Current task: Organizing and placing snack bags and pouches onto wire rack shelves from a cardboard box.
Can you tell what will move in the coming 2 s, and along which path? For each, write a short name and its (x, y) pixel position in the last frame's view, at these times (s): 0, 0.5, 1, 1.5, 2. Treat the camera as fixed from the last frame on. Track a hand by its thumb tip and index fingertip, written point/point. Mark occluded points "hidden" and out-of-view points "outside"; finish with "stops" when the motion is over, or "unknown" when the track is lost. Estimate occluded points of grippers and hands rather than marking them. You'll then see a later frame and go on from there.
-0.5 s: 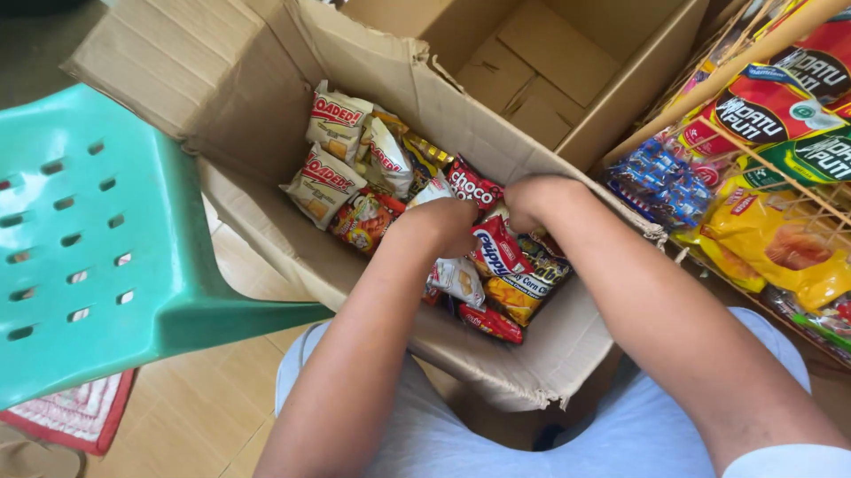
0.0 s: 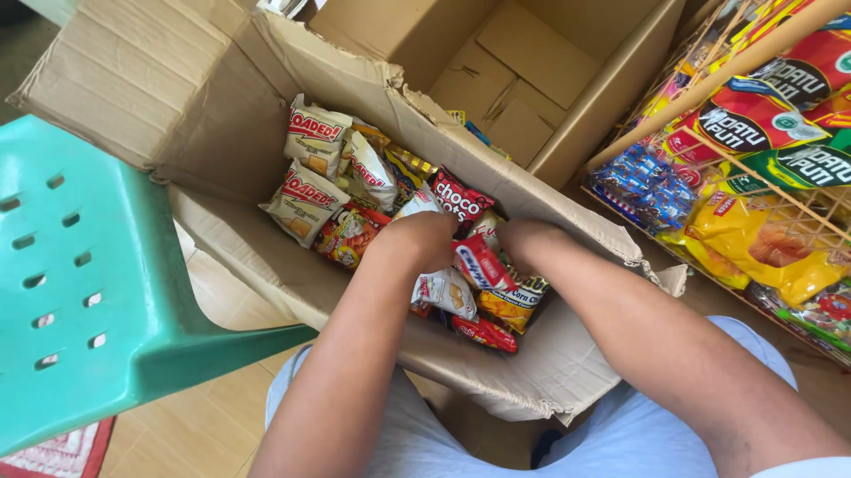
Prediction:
yellow and dark corn chip bag: (516, 292) (478, 246) (426, 195) (437, 199) (478, 207)
left hand: (445, 259)/(447, 239) (465, 246)/(456, 195) (406, 205)/(402, 173) (422, 183)/(411, 128) (454, 212)/(460, 172)
right hand: (531, 270)/(521, 253) (478, 243)/(473, 203) (418, 224)/(408, 158) (448, 221)/(443, 148) (583, 319)/(555, 263)

